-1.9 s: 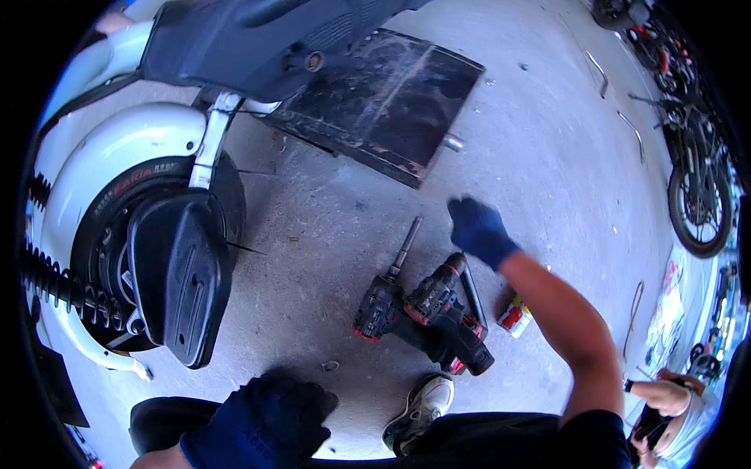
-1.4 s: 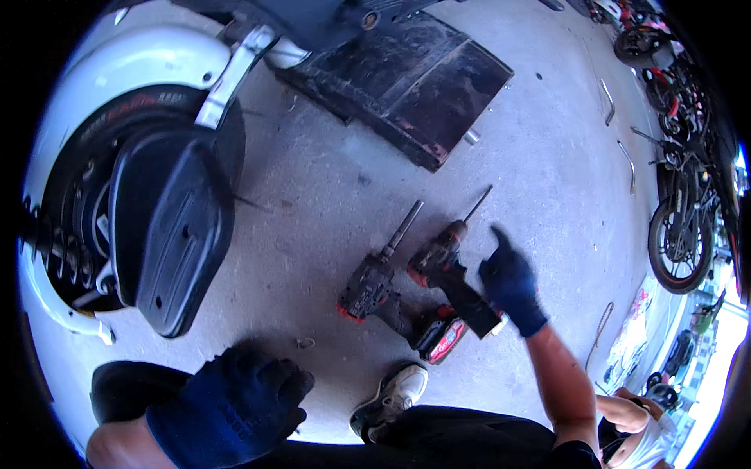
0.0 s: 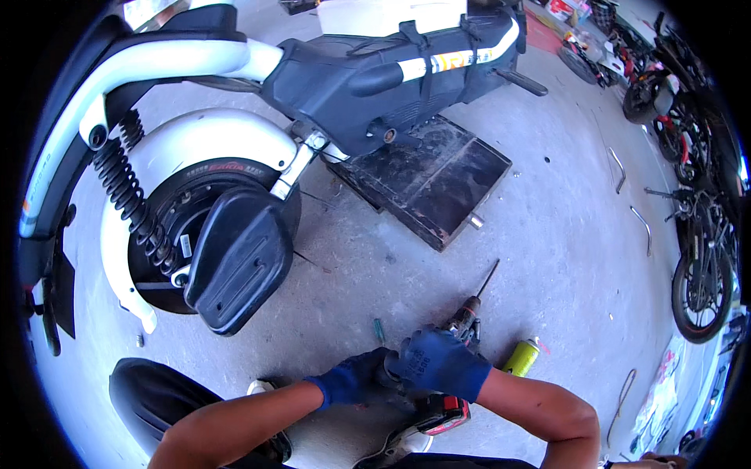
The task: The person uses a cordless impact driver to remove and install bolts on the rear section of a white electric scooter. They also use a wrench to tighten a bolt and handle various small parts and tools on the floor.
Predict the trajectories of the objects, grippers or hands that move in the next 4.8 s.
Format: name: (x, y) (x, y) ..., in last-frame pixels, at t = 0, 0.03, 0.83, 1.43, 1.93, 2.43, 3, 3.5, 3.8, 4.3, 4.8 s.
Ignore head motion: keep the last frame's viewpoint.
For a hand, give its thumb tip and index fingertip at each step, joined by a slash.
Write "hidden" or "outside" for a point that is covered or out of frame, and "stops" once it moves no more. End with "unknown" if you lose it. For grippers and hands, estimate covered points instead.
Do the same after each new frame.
black and red cordless impact wrench: (413, 399) (412, 399) (393, 409) (381, 415) (393, 407) (441, 392) (431, 413) outside hidden (104, 462) (82, 374)
green-handled screwdriver: (380, 332) (380, 332) (380, 332) (380, 332) (380, 332) (357, 414) outside hidden outside hidden hidden
long dark steel socket: hidden hidden (419, 352) (435, 324) (447, 302) (447, 302) (447, 302) hidden hidden hidden hidden
left hand: (391, 395)/(392, 358) (390, 396)/(392, 358) (376, 421)/(377, 383) (343, 399)/(340, 386) (386, 376)/(375, 373) (363, 358)/(370, 348) outside unknown
right hand: (404, 372)/(407, 365) (405, 372)/(408, 365) (380, 394)/(386, 395) (477, 289)/(473, 276) (416, 402)/(395, 382) (425, 406)/(420, 398) (424, 413)/(429, 410) outside unknown

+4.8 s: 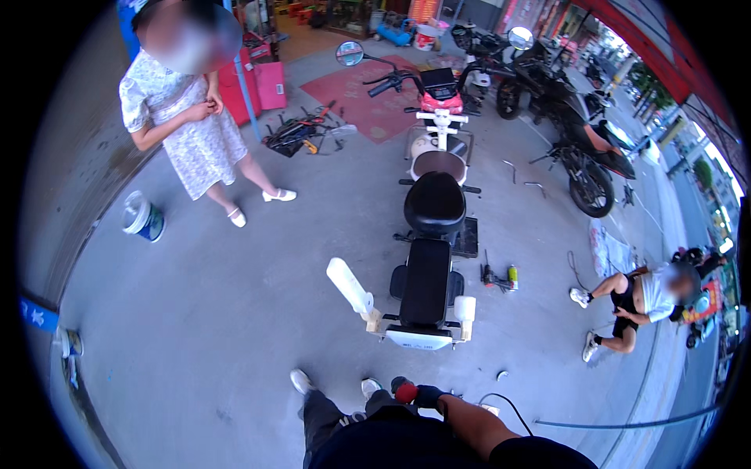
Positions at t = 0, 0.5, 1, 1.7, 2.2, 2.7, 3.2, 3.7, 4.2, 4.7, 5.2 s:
black and red cordless impact wrench: (411, 394) (395, 401) (336, 392) (305, 368) (274, 348) (302, 336) (313, 317) (317, 263) (338, 211) (333, 247) (348, 286)
green-handled screwdriver: hidden hidden hidden (318, 209) (324, 170) (309, 152) hidden hidden hidden (345, 196) (377, 235)
left hand: (292, 441)/(294, 445) (217, 287)/(215, 290) (233, 259)/(234, 263) (316, 213)/(313, 217) (321, 172)/(319, 177) (311, 156)/(305, 158) (379, 114)/(372, 92) (378, 115)/(377, 100) (343, 133)/(342, 136) (342, 194)/(341, 196) (373, 231)/(377, 232)
right hand: (413, 402)/(413, 398) (385, 407)/(388, 407) (318, 393)/(316, 395) (290, 363)/(289, 364) (261, 341)/(260, 343) (290, 333)/(290, 335) (295, 318)/(296, 320) (308, 263)/(311, 268) (328, 212)/(337, 224) (328, 245)/(332, 255) (343, 288)/(348, 295)

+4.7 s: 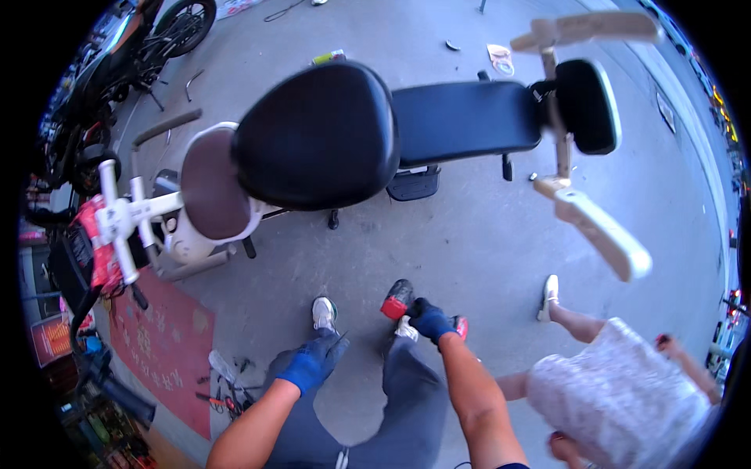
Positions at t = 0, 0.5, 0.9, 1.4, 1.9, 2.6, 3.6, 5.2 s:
black and red cordless impact wrench: (411, 308) (423, 262) (428, 271) (428, 271) (428, 271) (428, 271) (428, 271) (497, 400)
green-handled screwdriver: (339, 339) (353, 254) (349, 262) (313, 278) hidden hidden hidden (344, 378)
left hand: (343, 346)/(341, 344) (351, 263)/(347, 257) (344, 272)/(338, 270) (323, 271)/(315, 271) (320, 251)/(308, 249) (320, 254)/(311, 250) (326, 250)/(318, 247) (345, 395)/(345, 395)
right hand: (409, 316)/(414, 303) (426, 266)/(430, 255) (400, 244)/(403, 237) (323, 271)/(317, 264) (342, 228)/(338, 232) (337, 232)/(334, 239) (328, 238)/(330, 244) (480, 405)/(483, 402)

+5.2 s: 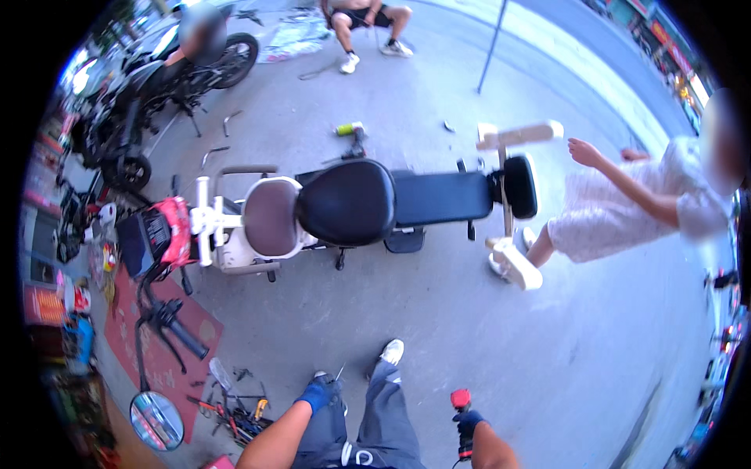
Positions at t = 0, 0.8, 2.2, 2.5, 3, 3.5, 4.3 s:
black and red cordless impact wrench: (462, 415) (341, 407) (245, 402) stops
green-handled screwdriver: (338, 375) outside hidden hidden hidden hidden hidden
left hand: (338, 388)/(337, 390) outside outside (271, 455)/(273, 458) (267, 448)/(270, 450) (291, 462)/(291, 467) outside
right hand: (449, 421)/(451, 420) (349, 398)/(351, 387) (259, 400)/(256, 394) (277, 407)/(278, 402) (320, 399)/(321, 397) (313, 403)/(314, 402) (315, 411)/(316, 411)

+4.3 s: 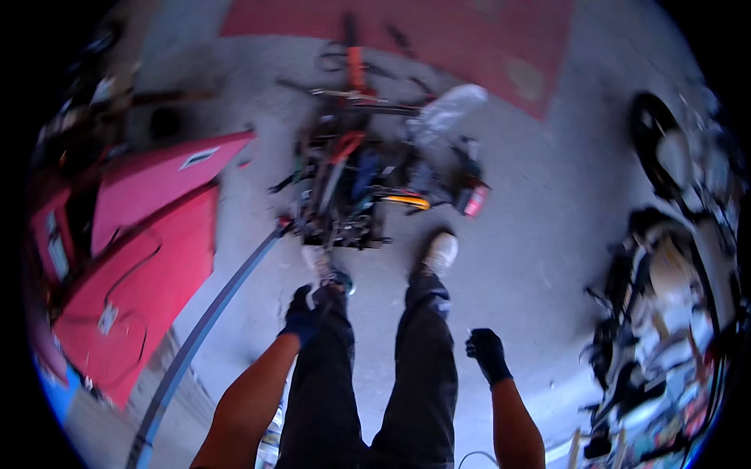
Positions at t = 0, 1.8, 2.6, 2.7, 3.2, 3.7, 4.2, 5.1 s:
black and red cordless impact wrench: (444, 188) (451, 232) (464, 271) (462, 279) (467, 330) (493, 405) (517, 402) (573, 317)
shiny silver socket: hidden hidden (351, 233) (346, 234) (423, 264) hidden hidden (590, 300)
left hand: (327, 305)/(309, 287) (361, 240)/(368, 229) (340, 234)/(339, 222) (329, 233)/(327, 219) (398, 237)/(405, 228) (482, 244)/(483, 276) (523, 287)/(518, 308) (610, 299)/(608, 289)
right hand: (473, 336)/(471, 334) (451, 243)/(458, 237) (465, 290)/(470, 270) (463, 298)/(464, 277) (445, 349)/(449, 316) (467, 393)/(477, 365) (501, 408)/(513, 384) (574, 314)/(578, 307)

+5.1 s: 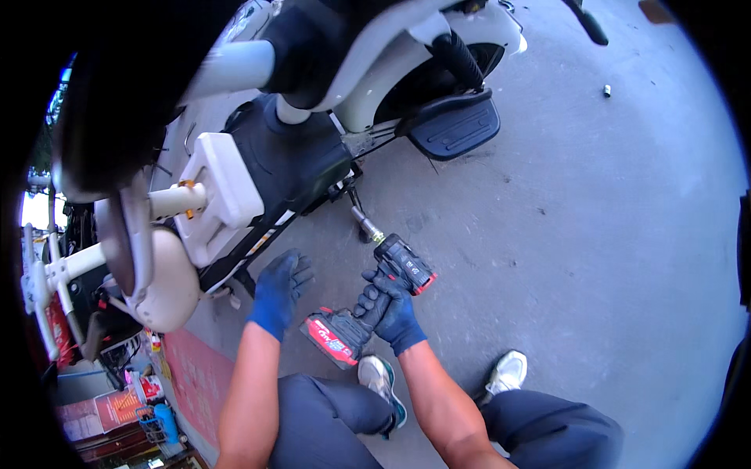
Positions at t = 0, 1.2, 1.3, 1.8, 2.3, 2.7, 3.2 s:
black and red cordless impact wrench: (378, 295) (351, 278) (352, 278) (358, 278) (384, 281) (439, 282) (412, 319)
shiny silver socket: (365, 224) (345, 219) (344, 219) (346, 222) (363, 235) (388, 259) (371, 300)
left hand: (293, 254)/(300, 249) (319, 202)/(335, 190) (320, 203)/(335, 190) (323, 200)/(336, 193) (343, 217)/(352, 209) (359, 281)/(356, 283) (328, 326)/(331, 319)
right hand: (379, 283)/(368, 278) (342, 278)/(343, 270) (342, 279)/(343, 270) (345, 284)/(347, 269) (383, 288)/(376, 275) (427, 281)/(425, 278) (372, 244)/(380, 250)

